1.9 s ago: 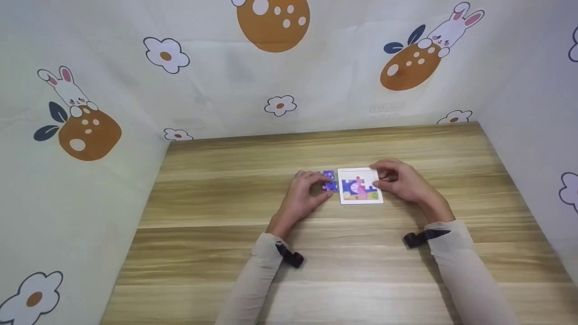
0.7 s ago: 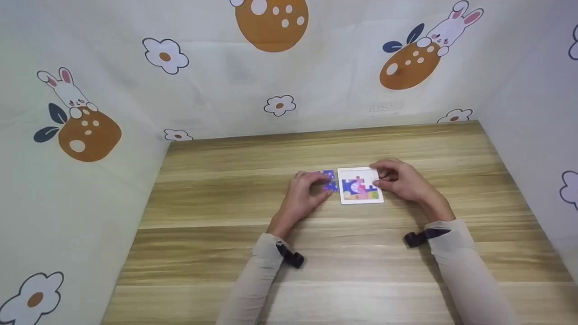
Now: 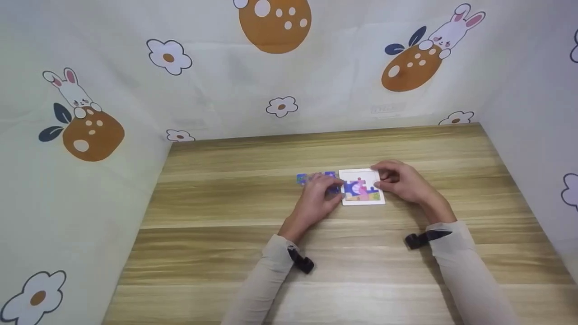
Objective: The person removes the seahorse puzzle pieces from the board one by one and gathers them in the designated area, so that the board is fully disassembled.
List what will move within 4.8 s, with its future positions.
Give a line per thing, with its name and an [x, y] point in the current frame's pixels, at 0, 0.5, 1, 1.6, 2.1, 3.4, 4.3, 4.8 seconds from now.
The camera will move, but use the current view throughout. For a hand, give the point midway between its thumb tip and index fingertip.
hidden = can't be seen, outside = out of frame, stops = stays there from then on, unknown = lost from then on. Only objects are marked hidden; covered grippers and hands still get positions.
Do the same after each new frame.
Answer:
pink seahorse body puzzle piece: [360, 187] [360, 187] [359, 188] [359, 187] [359, 187] [352, 186] [344, 185] [324, 185]
left hand: [341, 192] [359, 190] [361, 190] [360, 187] [362, 188] [353, 188] [338, 186] [318, 187]

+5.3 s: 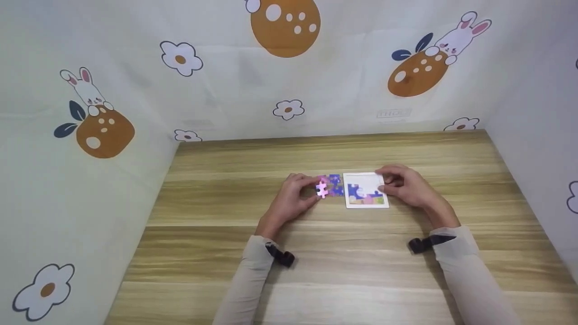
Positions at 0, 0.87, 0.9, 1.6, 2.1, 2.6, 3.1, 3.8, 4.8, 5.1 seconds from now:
left hand: [316, 191] [316, 194] [316, 194] [319, 193] [337, 195] [352, 192] stops

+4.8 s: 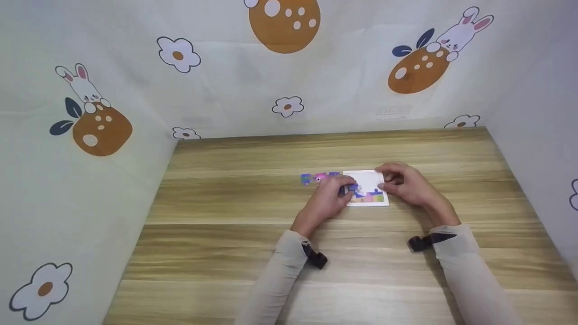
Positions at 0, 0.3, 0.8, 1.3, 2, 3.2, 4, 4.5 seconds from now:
blue and white puzzle piece: [353, 189] [352, 188] [347, 185] [327, 179] [309, 189] stops
left hand: [351, 191] [352, 191] [345, 184] [323, 181] [305, 190] [301, 190] [356, 198] [374, 200]

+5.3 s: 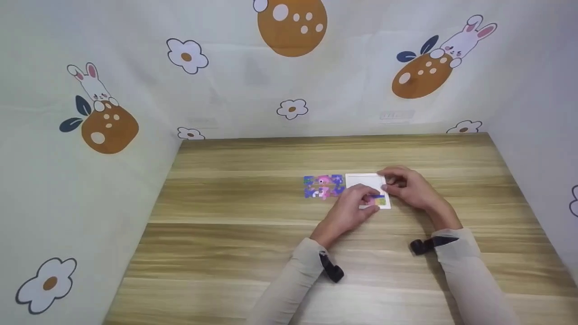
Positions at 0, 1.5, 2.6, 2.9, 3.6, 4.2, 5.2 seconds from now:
green and blue corner puzzle piece: [380, 200] [381, 200] [377, 195] [377, 195] [353, 187] [342, 198] [342, 204]
left hand: [375, 204] [377, 200] [373, 195] [374, 195] [349, 189] [338, 200] [338, 206]

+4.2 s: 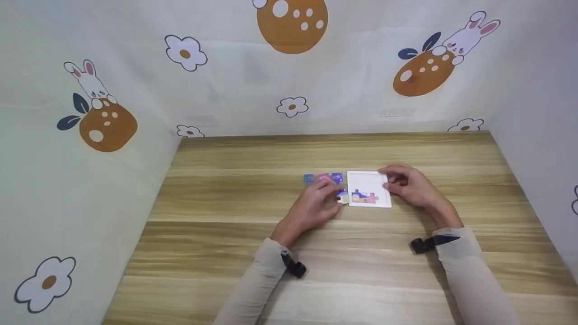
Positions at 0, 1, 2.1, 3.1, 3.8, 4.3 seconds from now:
left hand: [338, 198] [338, 205] [364, 200] [369, 202] stops

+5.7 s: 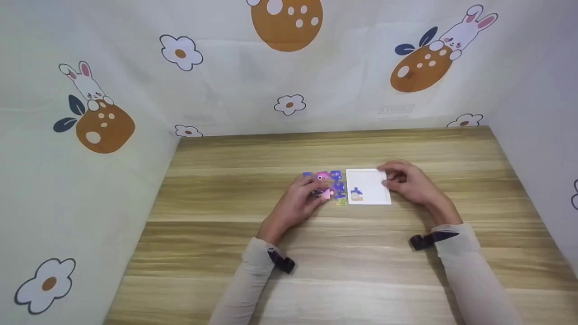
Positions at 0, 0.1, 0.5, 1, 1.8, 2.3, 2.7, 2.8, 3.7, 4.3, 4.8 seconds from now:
left hand: [324, 196] [325, 199] [327, 207] [325, 210] [320, 208] [324, 203] [339, 204] [347, 202] [360, 197] stops

